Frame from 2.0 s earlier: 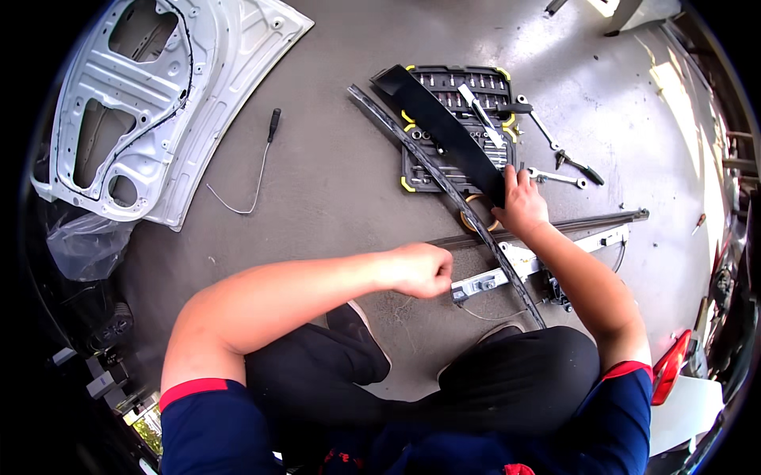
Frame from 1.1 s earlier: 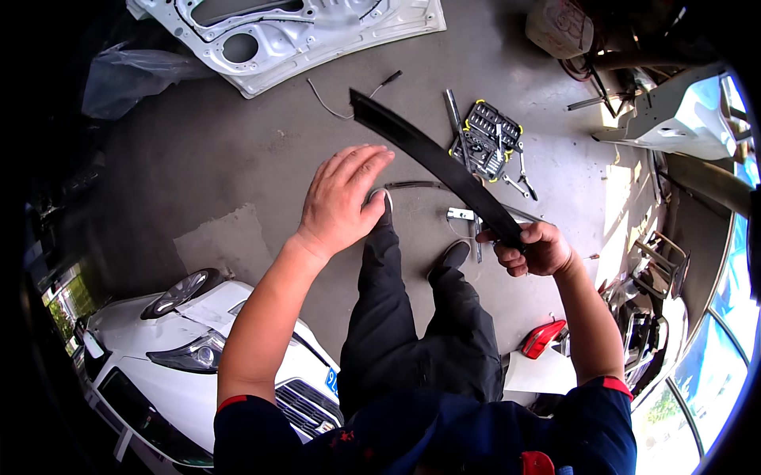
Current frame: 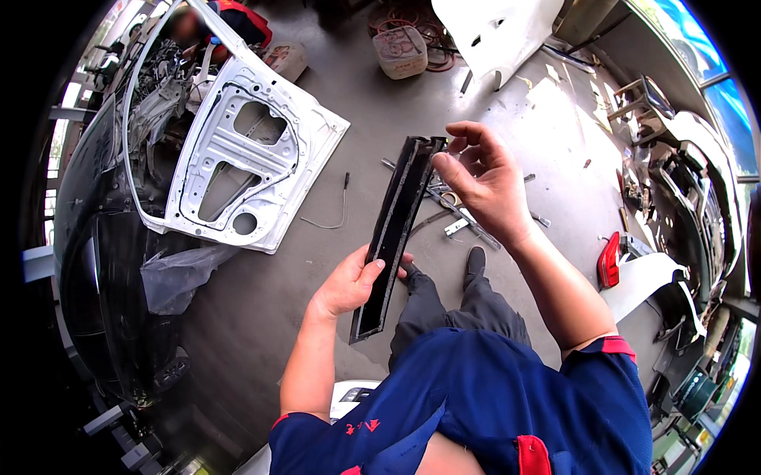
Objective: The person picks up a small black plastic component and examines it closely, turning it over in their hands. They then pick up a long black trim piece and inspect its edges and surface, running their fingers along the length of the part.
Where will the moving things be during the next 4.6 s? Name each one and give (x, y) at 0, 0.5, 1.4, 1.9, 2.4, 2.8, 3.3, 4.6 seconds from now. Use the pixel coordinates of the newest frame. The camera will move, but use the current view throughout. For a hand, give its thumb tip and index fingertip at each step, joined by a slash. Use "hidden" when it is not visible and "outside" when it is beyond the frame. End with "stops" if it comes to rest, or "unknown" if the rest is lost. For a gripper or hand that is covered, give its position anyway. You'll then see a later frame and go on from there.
long black door pillar trim piece: (395, 232) (469, 254) (579, 241) (611, 256) (610, 261) (617, 253) (632, 261) (584, 278)
left hand: (385, 262)/(402, 254) (470, 257)/(475, 245) (567, 248)/(583, 185) (591, 243)/(638, 187) (606, 245)/(638, 190) (602, 244)/(639, 185) (617, 261)/(667, 209) (590, 235)/(608, 207)
right hand: (438, 158)/(449, 136) (518, 203)/(516, 185) (610, 228)/(616, 200) (630, 237)/(641, 220) (623, 237)/(639, 226) (626, 237)/(650, 224) (640, 245)/(656, 242) (660, 220)/(655, 180)

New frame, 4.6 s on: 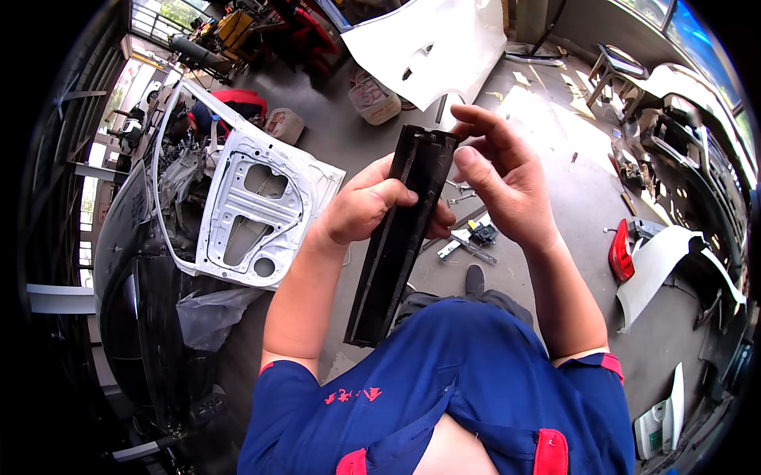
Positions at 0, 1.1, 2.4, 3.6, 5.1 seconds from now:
long black door pillar trim piece: (400, 232) (394, 259) (282, 287) (284, 298) (278, 309)
left hand: (404, 195)/(436, 165) (405, 264)/(419, 225) (303, 296)/(279, 269) (306, 305)/(281, 268) (300, 312)/(272, 272)
right hand: (463, 147)/(456, 114) (424, 237)/(419, 197) (285, 294)/(297, 248) (283, 304)/(297, 259) (284, 311)/(296, 265)

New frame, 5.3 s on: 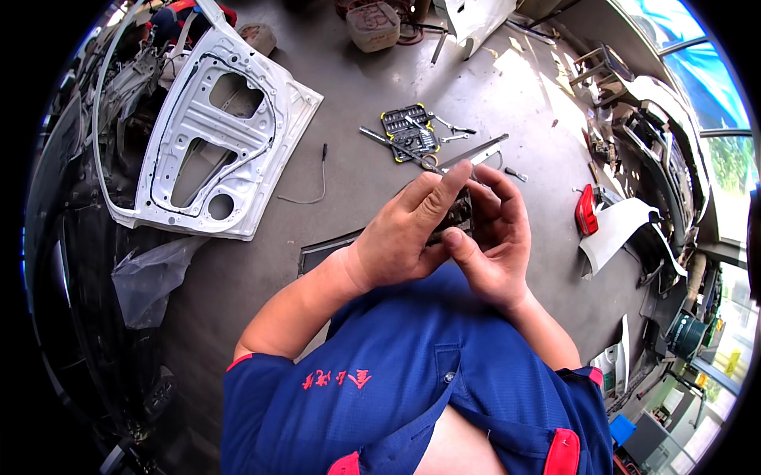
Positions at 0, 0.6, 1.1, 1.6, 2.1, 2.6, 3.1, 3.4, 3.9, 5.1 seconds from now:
long black door pillar trim piece: (430, 232) (433, 235) (432, 231) (438, 228) (475, 224) (546, 224) (592, 218) (608, 210) (613, 221) (650, 186)
left hand: (454, 239)/(467, 162) (447, 244)/(485, 177) (451, 239)/(478, 172) (446, 239)/(479, 170) (481, 232)/(513, 176) (537, 231)/(594, 198) (582, 222)/(633, 194) (591, 214)/(648, 180) (588, 221)/(655, 195) (621, 170)/(622, 171)
right hand: (447, 238)/(481, 165) (455, 242)/(490, 166) (455, 240)/(493, 162) (464, 231)/(501, 158) (499, 230)/(533, 173) (569, 232)/(594, 193) (610, 226)/(631, 187) (633, 224)/(652, 183) (641, 236)/(662, 189) (711, 164)/(720, 129)

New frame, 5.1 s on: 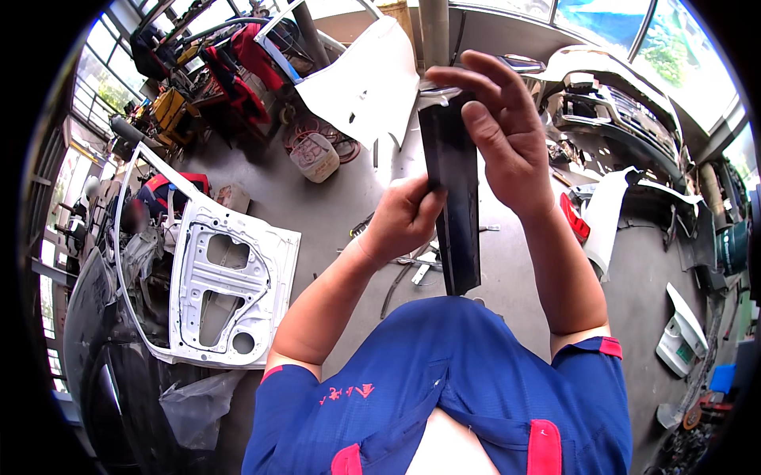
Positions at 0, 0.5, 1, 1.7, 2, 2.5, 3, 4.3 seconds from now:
long black door pillar trim piece: (455, 190) (467, 207) (463, 296) (506, 291) (531, 290) (557, 296) (559, 299) (561, 306)
left hand: (443, 194)/(453, 193) (445, 236)/(445, 221) (408, 218)/(414, 240) (461, 215)/(461, 240) (487, 220)/(486, 242) (516, 230)/(514, 251) (521, 228)/(514, 251) (519, 235)/(514, 258)
right hand: (474, 105)/(468, 55) (438, 189)/(418, 156) (436, 264)/(425, 236) (477, 259)/(476, 242) (506, 259)/(505, 239) (534, 267)/(533, 251) (541, 268)/(543, 255) (541, 276)/(542, 263)

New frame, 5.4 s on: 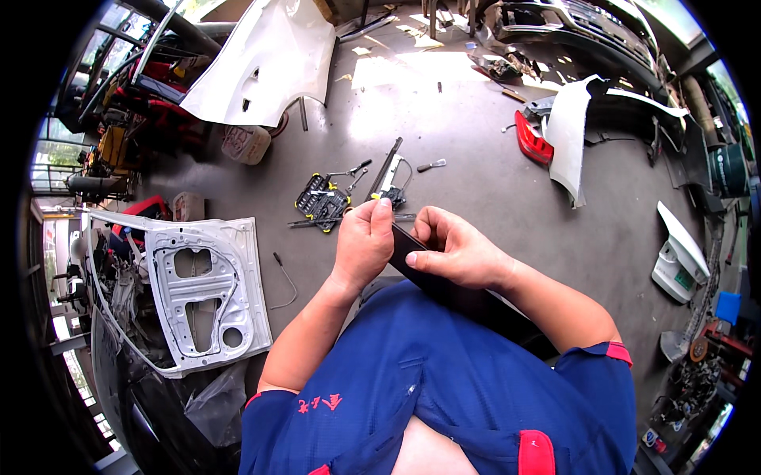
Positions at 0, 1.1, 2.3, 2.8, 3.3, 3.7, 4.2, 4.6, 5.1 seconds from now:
long black door pillar trim piece: (452, 291) (453, 287) (456, 285) (448, 282) (411, 298) (343, 311) (293, 329) (277, 336) (272, 321)
left hand: (385, 200)/(389, 228) (387, 197)/(389, 223) (392, 194)/(392, 220) (391, 194)/(392, 224) (348, 215)/(358, 243) (294, 231)/(306, 254) (264, 258)/(276, 277) (248, 268)/(261, 285) (251, 288)/(273, 278)
right hand: (409, 262)/(420, 239) (408, 258)/(421, 238) (420, 257)/(431, 235) (417, 260)/(434, 236) (380, 280)/(395, 253) (315, 299)/(328, 273) (271, 314)/(281, 297) (259, 320)/(266, 306) (236, 291)/(240, 275)

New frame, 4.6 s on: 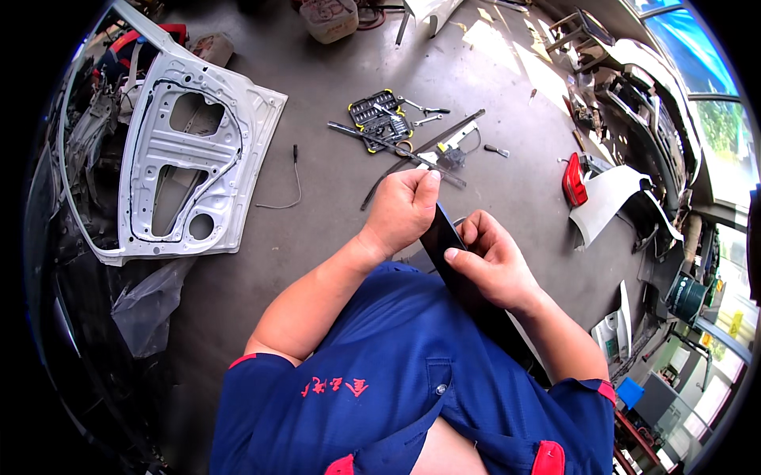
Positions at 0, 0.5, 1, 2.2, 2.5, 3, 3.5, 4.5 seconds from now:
long black door pillar trim piece: (467, 283) (455, 260) (413, 250) (394, 253) (392, 255) (397, 254) (394, 256) (382, 246)
left hand: (436, 173)/(428, 201) (417, 199)/(451, 202) (396, 221)/(432, 231) (388, 206)/(415, 225) (387, 203)/(411, 223) (385, 203)/(405, 224) (381, 202)/(403, 229) (370, 187)/(388, 216)
right hand: (450, 254)/(467, 240) (429, 200)/(445, 182) (394, 238)/(416, 233) (379, 250)/(396, 252) (379, 260)/(383, 255) (386, 255)/(394, 250) (382, 256)/(391, 249) (372, 256)/(378, 247)

